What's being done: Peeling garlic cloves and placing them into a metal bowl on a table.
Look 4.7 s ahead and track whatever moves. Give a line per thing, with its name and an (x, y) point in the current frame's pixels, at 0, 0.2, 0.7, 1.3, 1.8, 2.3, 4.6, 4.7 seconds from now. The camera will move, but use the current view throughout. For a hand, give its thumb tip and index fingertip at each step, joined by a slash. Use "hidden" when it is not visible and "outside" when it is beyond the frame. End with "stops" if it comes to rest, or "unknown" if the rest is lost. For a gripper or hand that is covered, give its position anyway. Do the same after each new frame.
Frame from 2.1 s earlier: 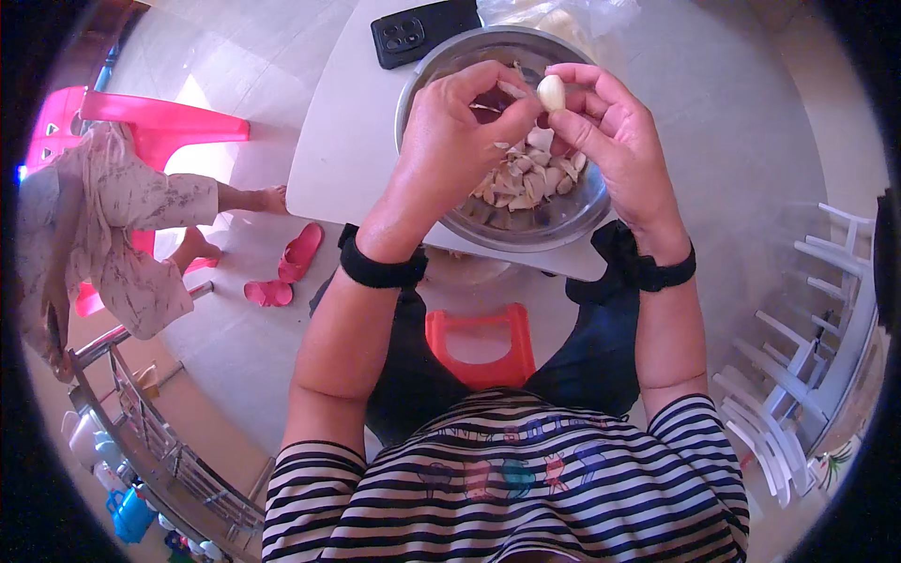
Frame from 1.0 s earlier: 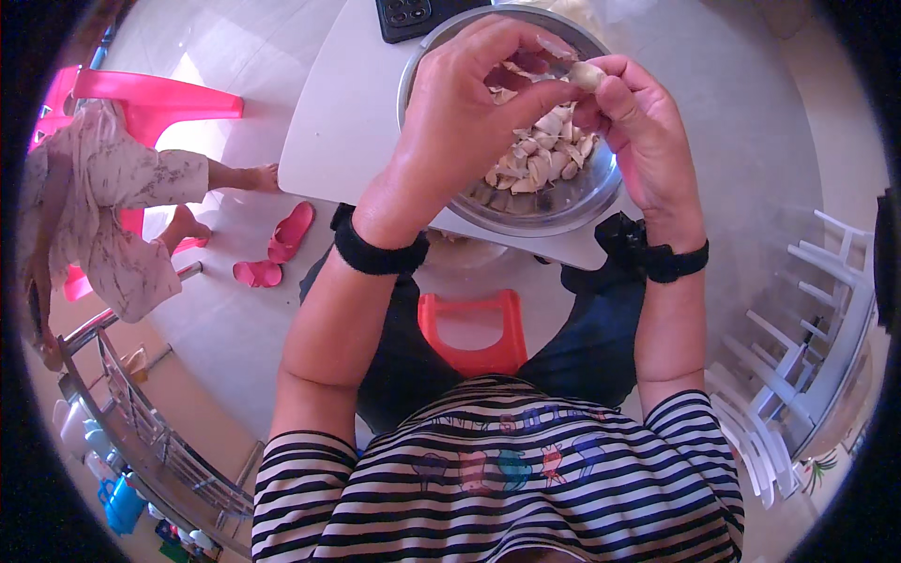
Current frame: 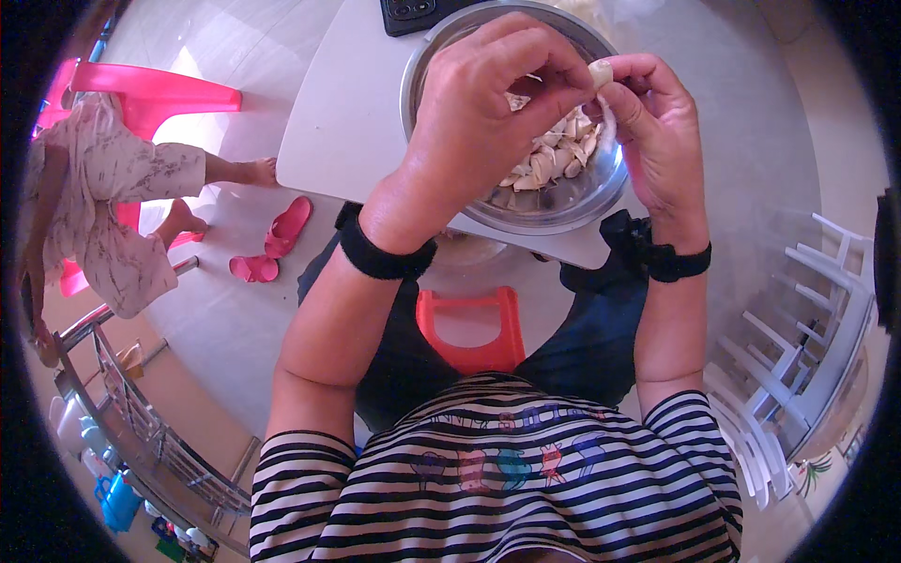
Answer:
left hand: (580, 92)/(577, 79) (574, 88)/(568, 55) (558, 93)/(544, 78) (574, 87)/(582, 71) (588, 97)/(588, 72) (582, 95)/(582, 72) (570, 88)/(571, 63) (568, 87)/(574, 65)
right hand: (603, 86)/(600, 67) (607, 84)/(602, 69) (628, 79)/(616, 60) (610, 81)/(600, 67) (609, 80)/(599, 68) (603, 78)/(597, 67) (618, 75)/(606, 58) (613, 76)/(601, 58)

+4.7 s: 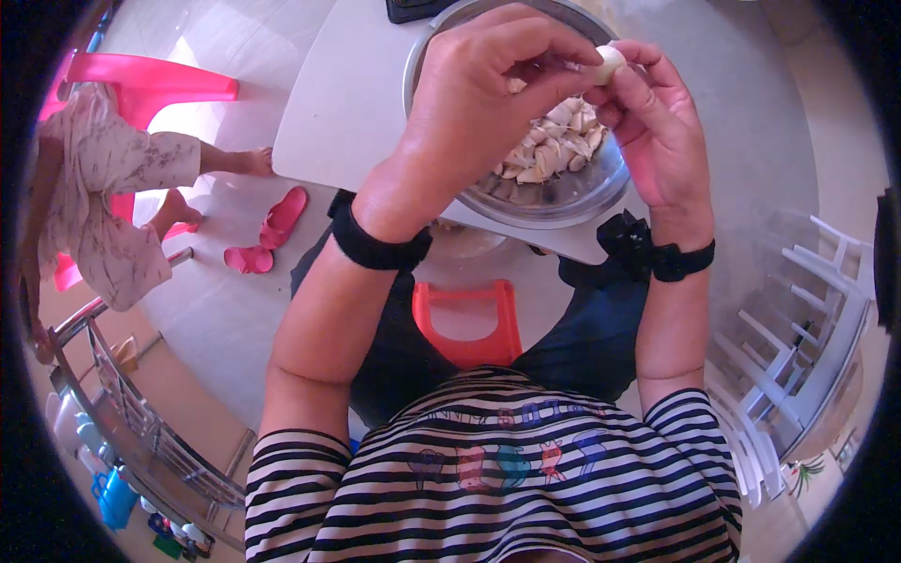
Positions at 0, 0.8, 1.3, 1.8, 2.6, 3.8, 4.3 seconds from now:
left hand: (579, 78)/(586, 57) (590, 96)/(589, 77) (575, 88)/(573, 70) (601, 98)/(596, 78) (582, 73)/(576, 51) (590, 76)/(584, 46) (590, 76)/(587, 44)
right hand: (625, 69)/(613, 51) (630, 76)/(613, 64) (620, 70)/(607, 62) (628, 75)/(621, 62) (621, 81)/(624, 60) (598, 83)/(623, 60) (600, 85)/(619, 55)

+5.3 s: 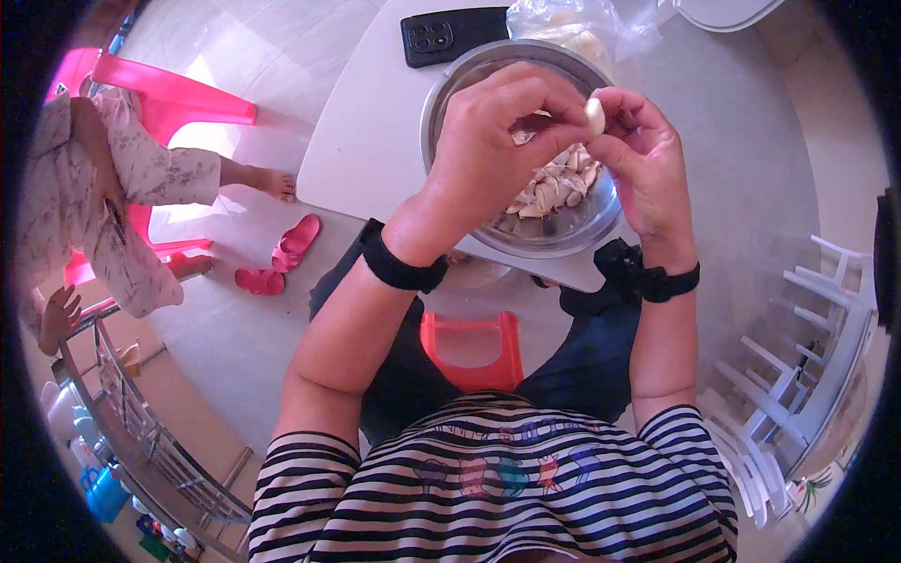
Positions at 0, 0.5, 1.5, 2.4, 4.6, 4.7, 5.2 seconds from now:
left hand: (572, 134)/(569, 120) (566, 117)/(567, 89) (571, 136)/(573, 111) (567, 127)/(569, 111) (572, 128)/(568, 93) (576, 127)/(567, 87) (569, 137)/(567, 92)
right hand: (592, 139)/(596, 95) (609, 114)/(590, 96) (611, 115)/(586, 95) (613, 114)/(576, 106) (603, 121)/(601, 105) (597, 121)/(598, 106) (618, 107)/(604, 112)

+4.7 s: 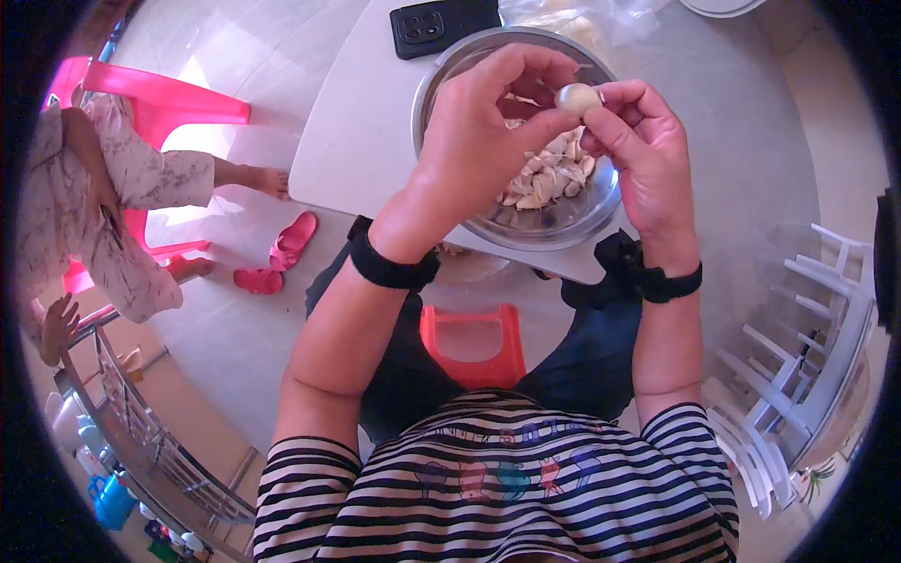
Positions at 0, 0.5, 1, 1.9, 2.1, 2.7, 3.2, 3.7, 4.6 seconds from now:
large pale garlic clove: (577, 100) (578, 109) (566, 95) (565, 92) (568, 99) (570, 102) (661, 54) hidden hidden
left hand: (575, 115)/(564, 74) (568, 125)/(564, 79) (555, 112)/(553, 67) (560, 102)/(573, 90) (567, 114)/(574, 99) (566, 113)/(573, 112) (571, 106)/(582, 77) (506, 103)/(483, 89) (513, 111)/(521, 80)
right hand: (596, 109)/(597, 93) (618, 93)/(603, 99) (608, 96)/(596, 93) (591, 107)/(600, 90) (583, 112)/(591, 96) (577, 124)/(596, 106) (643, 68)/(658, 43) (622, 17)/outside (576, 121)/(579, 108)

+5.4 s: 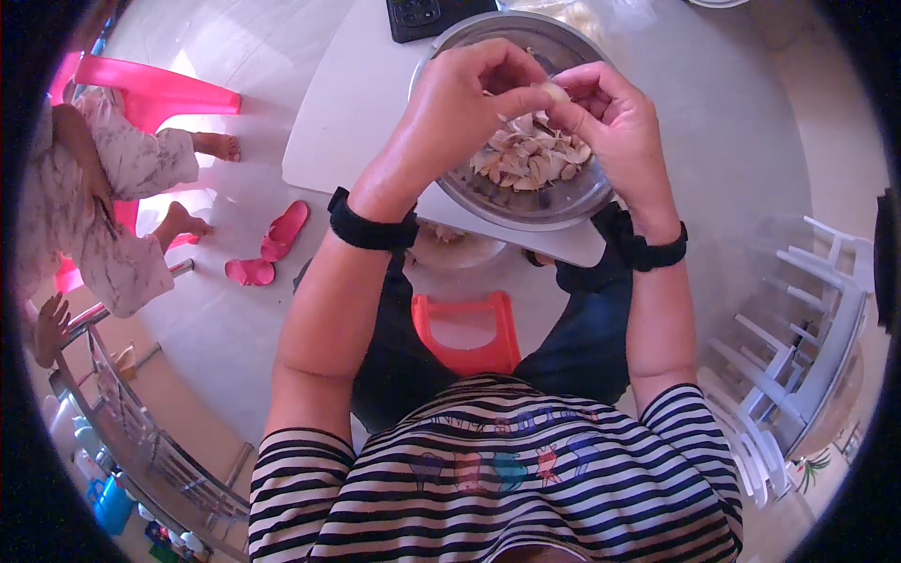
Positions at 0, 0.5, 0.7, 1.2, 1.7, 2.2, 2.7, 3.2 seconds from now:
small garlic clove: (553, 94) (548, 82) (537, 86) (551, 78) (529, 73) (550, 80) (551, 84) (555, 86)
left hand: (542, 97)/(534, 81) (545, 90)/(540, 67) (536, 89)/(534, 67) (533, 82)/(531, 57) (526, 79)/(531, 57) (548, 82)/(547, 58) (545, 85)/(544, 65) (543, 91)/(539, 86)
right hand: (552, 103)/(557, 85) (541, 94)/(554, 75) (534, 97)/(547, 77) (560, 82)/(550, 74) (558, 101)/(553, 80) (563, 86)/(558, 82) (568, 78)/(561, 70) (556, 95)/(563, 75)

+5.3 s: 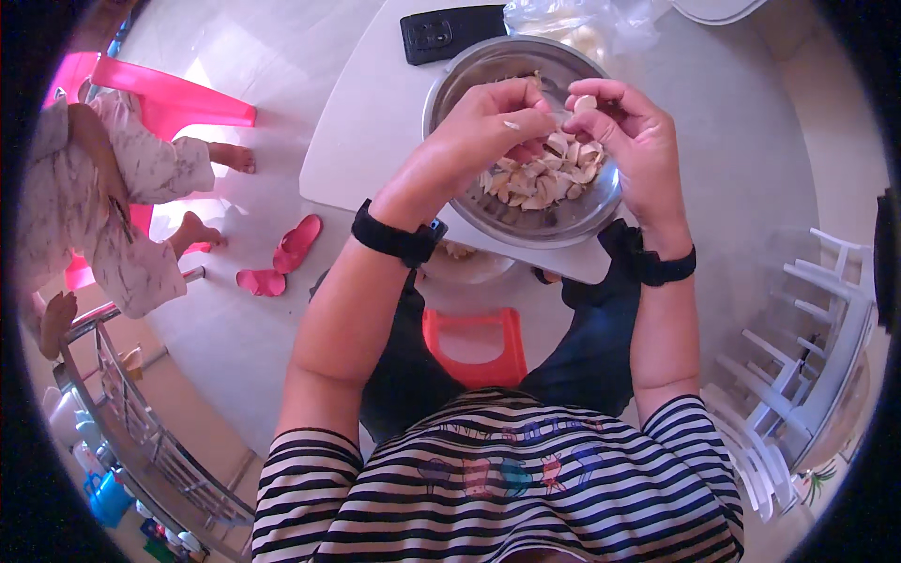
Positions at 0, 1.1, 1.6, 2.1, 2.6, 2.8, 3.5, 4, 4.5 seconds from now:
small garlic clove: (584, 106) (555, 122) (567, 124) (558, 125) (566, 110) (565, 112) (561, 100) (559, 97) (561, 115)
left hand: (551, 121)/(544, 126) (542, 131)/(536, 126) (549, 134)/(547, 123) (541, 132)/(534, 129) (559, 119)/(549, 107) (551, 118)/(546, 113) (560, 104)/(559, 93) (558, 104)/(552, 94) (559, 118)/(551, 111)
right hand: (580, 112)/(576, 90) (566, 124)/(565, 117) (580, 124)/(577, 118) (573, 126)/(572, 119) (575, 112)/(574, 103) (576, 116)/(575, 107) (576, 109)/(576, 102) (575, 110)/(577, 109) (577, 123)/(587, 130)

